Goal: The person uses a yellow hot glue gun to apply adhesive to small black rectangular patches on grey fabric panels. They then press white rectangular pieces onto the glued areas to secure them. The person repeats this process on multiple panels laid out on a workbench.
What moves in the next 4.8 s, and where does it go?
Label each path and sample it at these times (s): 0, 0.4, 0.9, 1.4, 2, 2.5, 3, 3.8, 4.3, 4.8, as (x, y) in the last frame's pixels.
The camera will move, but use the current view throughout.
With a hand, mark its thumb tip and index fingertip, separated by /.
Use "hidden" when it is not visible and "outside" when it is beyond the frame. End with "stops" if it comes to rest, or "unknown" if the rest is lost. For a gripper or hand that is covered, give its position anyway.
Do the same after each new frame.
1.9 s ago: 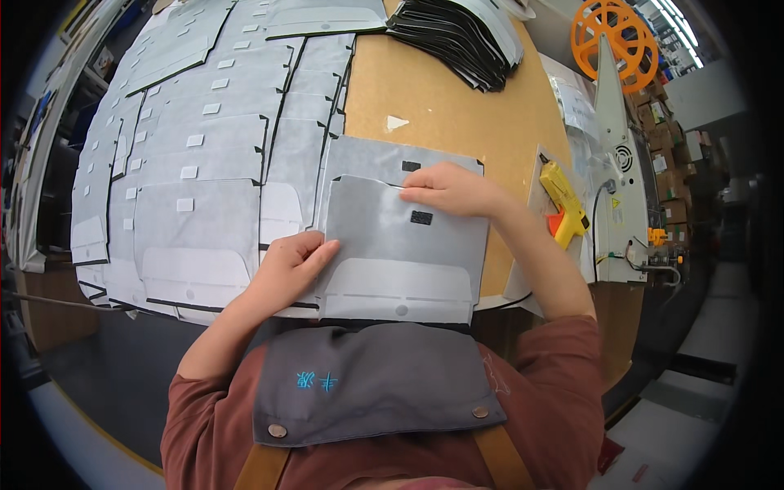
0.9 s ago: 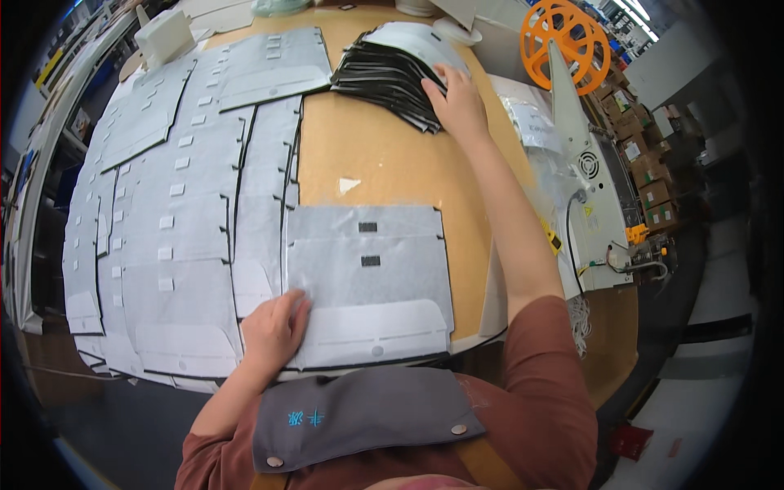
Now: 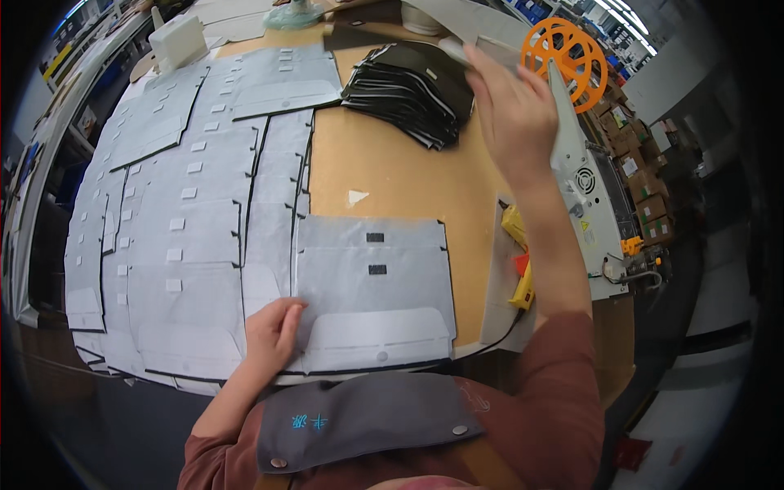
grey fabric panel: (372, 234) (372, 234) (372, 234) (372, 234) (373, 227) (374, 224) (381, 228) (385, 188) stops
grey fabric panel: (376, 304) (376, 304) (376, 304) (376, 304) (377, 269) (378, 268) (384, 270) (388, 220) stops
grey fabric panel: (463, 51) (373, 337) (367, 331) (379, 327) (374, 320) (377, 325) (378, 328) (388, 286) stops
white rectangular piece: hidden hidden hidden hidden hidden hidden hidden hidden (412, 277) (428, 306)
left hand: (298, 308)/(300, 306) (312, 317)/(303, 334) (312, 318)/(308, 328) (317, 321)/(295, 333) (320, 218)/(301, 192) (324, 216)/(312, 197) (319, 267)/(293, 272) (324, 222)/(307, 201) (414, 238)/(434, 257) (419, 272)/(441, 282)
right hand: (465, 81)/(468, 53) (413, 395)/(402, 373) (400, 276)/(398, 262) (400, 279)/(417, 275) (410, 231)/(425, 205) (420, 222)/(422, 212) (442, 279)/(450, 227) (405, 249)/(419, 210) (402, 323)/(402, 293) (429, 310)/(435, 303)

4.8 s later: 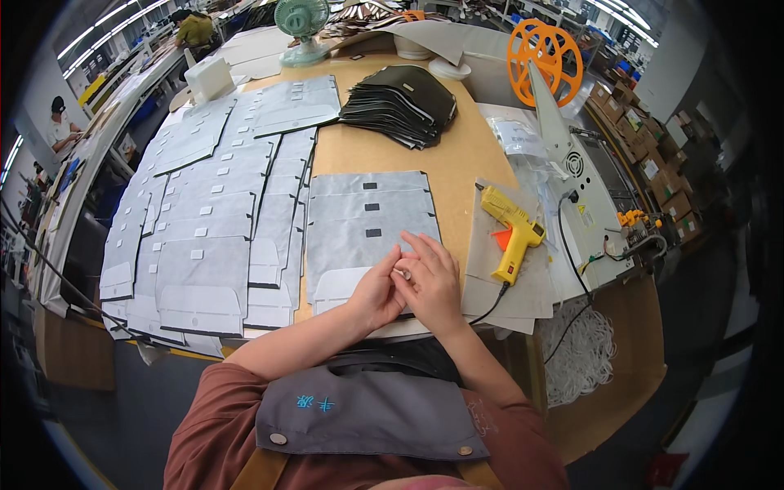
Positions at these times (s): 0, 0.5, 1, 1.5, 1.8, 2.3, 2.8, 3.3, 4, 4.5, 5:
yellow hot glue gun: (516, 229) (516, 229) (516, 230) (532, 218) (639, 191) (550, 211) (448, 253) (445, 256) (448, 261) (445, 257) (456, 260)
left hand: (394, 244)/(416, 254) (398, 246)/(414, 244) (454, 245)/(436, 274) (462, 284)/(480, 270) (485, 281)/(483, 266) (356, 279)/(367, 287) (353, 279)/(361, 255) stops
right hand: (398, 272)/(402, 263) (406, 274)/(404, 268) (500, 251)/(525, 255) (517, 241)/(528, 237) (608, 218)/(615, 195) (533, 253)/(530, 222) (441, 279)/(438, 253) (440, 285)/(436, 259) (444, 291)/(440, 263) (437, 283)/(437, 260) (447, 284)/(449, 264)

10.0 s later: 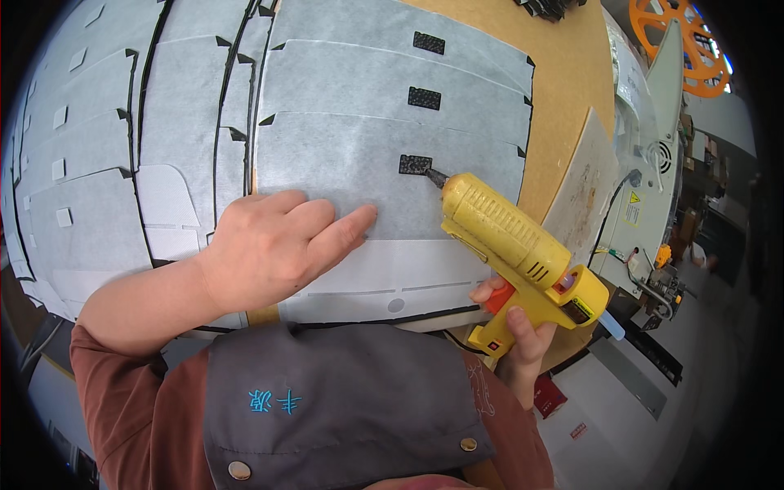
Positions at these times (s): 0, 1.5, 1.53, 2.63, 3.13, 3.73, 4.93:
yellow hot glue gun: (522, 256) (518, 254) (521, 253) (525, 254) (580, 242) (582, 222) (583, 239)
white rectangular piece: hidden hidden hidden hidden hidden (324, 337) (429, 218)
left hand: (336, 236)/(369, 208) (339, 236)/(371, 210) (339, 236)/(371, 210) (339, 234)/(369, 205) (335, 230)/(365, 205) (304, 225)/(391, 266) (400, 225)/(385, 218)
right hand: (508, 311)/(511, 257) (504, 312)/(508, 258) (505, 311)/(509, 256) (510, 310)/(512, 259) (584, 278)/(558, 249) (583, 243)/(557, 244) (421, 222)/(433, 217)

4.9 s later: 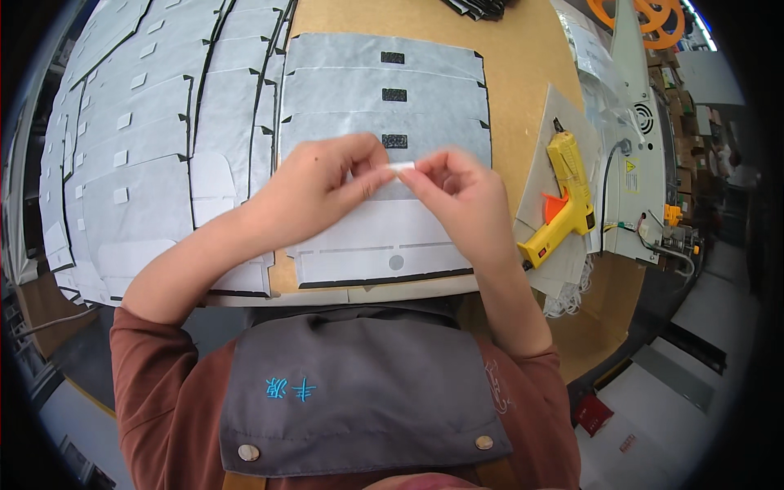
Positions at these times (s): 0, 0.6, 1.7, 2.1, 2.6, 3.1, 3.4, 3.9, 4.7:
yellow hot glue gun: (570, 196) (570, 196) (570, 196) (570, 196) (570, 196) (570, 196) (566, 188) (590, 197) (718, 197)
white rectangular piece: (401, 167) (395, 139) stops
left hand: (384, 180)/(374, 178) (364, 150)/(375, 136) (363, 162)/(389, 144) (367, 156)/(388, 137) (266, 305)/(259, 308) (240, 295)/(237, 277) (240, 304)/(237, 298) (233, 344)/(228, 332) (316, 215)/(330, 198)
right hand: (403, 180)/(414, 179) (404, 141)/(419, 150) (420, 173)/(408, 141) (412, 183)/(404, 143) (438, 286)/(446, 284) (522, 231)/(542, 230) (556, 197)/(574, 220) (575, 224)/(576, 216) (701, 253)/(703, 177)

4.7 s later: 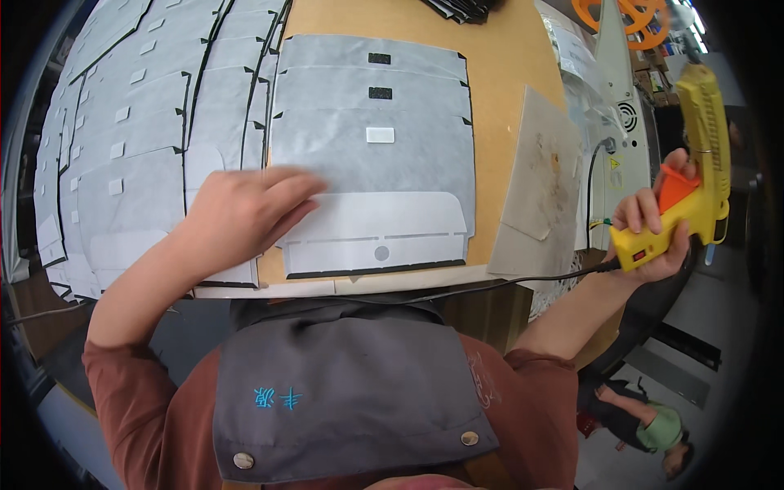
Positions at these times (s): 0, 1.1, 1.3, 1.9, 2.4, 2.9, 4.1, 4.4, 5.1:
yellow hot glue gun: (698, 178) (475, 132) (470, 129) (472, 129) (472, 125) (483, 130) (476, 139) (482, 142) (466, 127)
left hand: (303, 206)/(317, 189) (332, 144)/(342, 109) stops
right hand: (684, 233)/(682, 161) (483, 187)/(474, 146) (481, 181)/(474, 141) (484, 178)/(475, 147) (484, 173)/(473, 144) (495, 172)/(484, 149) (487, 187)/(480, 158) (494, 189)/(485, 158) (478, 178)/(471, 142)

